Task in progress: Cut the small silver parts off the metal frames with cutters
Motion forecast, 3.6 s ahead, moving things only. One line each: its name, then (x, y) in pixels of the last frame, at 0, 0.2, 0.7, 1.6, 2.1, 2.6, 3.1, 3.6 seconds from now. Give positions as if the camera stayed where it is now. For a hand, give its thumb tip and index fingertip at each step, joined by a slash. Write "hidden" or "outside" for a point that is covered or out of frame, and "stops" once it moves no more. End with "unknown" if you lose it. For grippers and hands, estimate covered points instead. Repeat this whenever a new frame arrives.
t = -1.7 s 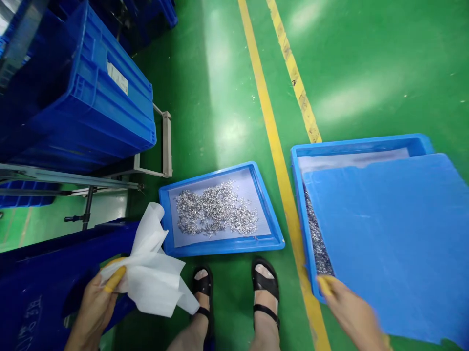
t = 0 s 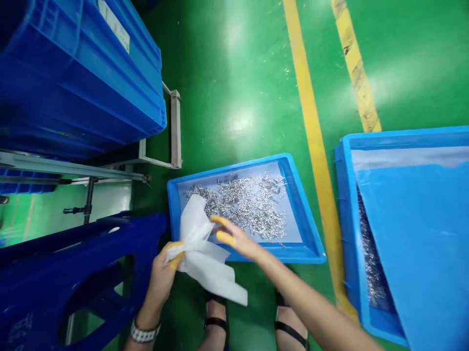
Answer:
white foam sheet: (202, 252) (213, 248) (217, 252) (209, 251) (218, 288) (225, 265) (247, 282) (278, 303)
small batch of silver parts: hidden hidden hidden hidden (223, 258) (219, 245) (216, 236) (243, 235)
left hand: (183, 252)/(182, 244) (200, 251)/(200, 243) (199, 257)/(196, 241) (187, 258)/(186, 251) (181, 258)/(183, 259) (212, 269)/(213, 269) (212, 286)/(213, 283) (217, 287)/(226, 278)
right hand: (217, 233)/(212, 218) (212, 271)/(219, 235) (230, 271)/(227, 259) (225, 269)/(223, 255) (258, 270)/(255, 258) (251, 275)/(250, 260) (298, 284)/(295, 264) (354, 297)/(339, 271)

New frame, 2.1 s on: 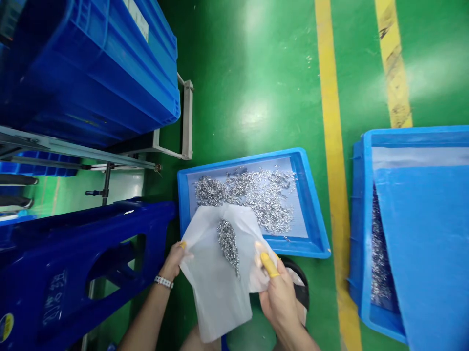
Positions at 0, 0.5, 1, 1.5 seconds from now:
white foam sheet: (222, 268) (230, 249) (250, 265) (277, 282)
small batch of silver parts: (228, 243) (225, 231) (223, 223) (249, 221)
left hand: (189, 241)/(190, 242) (217, 253)/(218, 253) (217, 267)/(218, 264) (221, 266)/(230, 260)
right hand: (261, 253)/(259, 244) (254, 256)/(254, 245) (298, 267)/(298, 251) (351, 279)/(341, 259)

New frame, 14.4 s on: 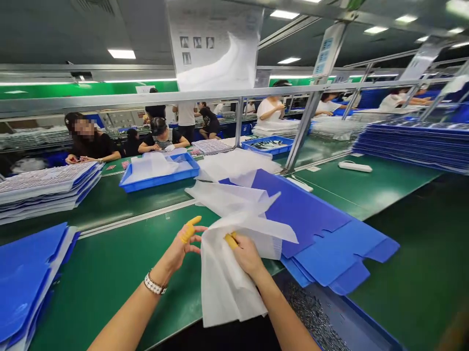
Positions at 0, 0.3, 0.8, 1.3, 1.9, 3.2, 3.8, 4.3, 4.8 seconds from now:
white foam sheet: (229, 258) (195, 223) (168, 202) (184, 198) (214, 169) (234, 147) (229, 154) hidden hidden
blue plastic sheet with white characters: (26, 273) (26, 273) (26, 273) (26, 273) (26, 273) (26, 273) (26, 273) (26, 273) outside
left hand: (194, 226)/(202, 218) (194, 215)/(198, 218) (175, 213)/(181, 213) (176, 206)/(182, 210) (184, 178)/(184, 177) (216, 166)/(216, 165) (217, 173)/(216, 168) unknown
right hand: (229, 238)/(227, 245) (196, 228)/(200, 227) (179, 219)/(184, 216) (207, 204)/(207, 210) (255, 165)/(255, 166) (265, 145)/(269, 146) (242, 164)/(242, 160) unknown

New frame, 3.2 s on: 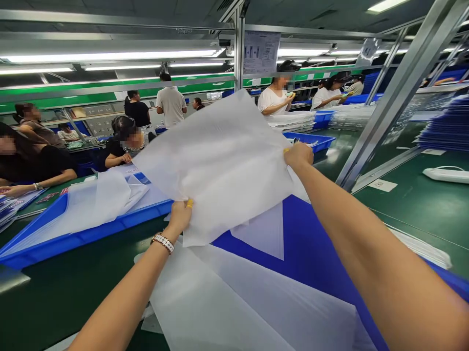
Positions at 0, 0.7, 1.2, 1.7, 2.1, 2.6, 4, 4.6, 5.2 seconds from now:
white foam sheet: (224, 166) (214, 191) hidden hidden hidden (220, 213) stops
left hand: (191, 201)/(191, 197) (192, 223)/(192, 208) unknown
right hand: (287, 150)/(293, 151) (246, 193)/(244, 184) unknown

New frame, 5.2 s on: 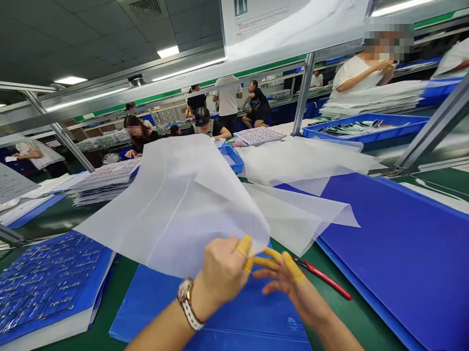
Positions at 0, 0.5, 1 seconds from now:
white foam sheet: (180, 210) (198, 261) (193, 272)
left hand: (248, 251)/(248, 243) (201, 286)/(207, 261) (199, 295)/(199, 268)
right hand: (283, 254)/(261, 251) (243, 251)/(243, 250) (235, 290)/(228, 269)

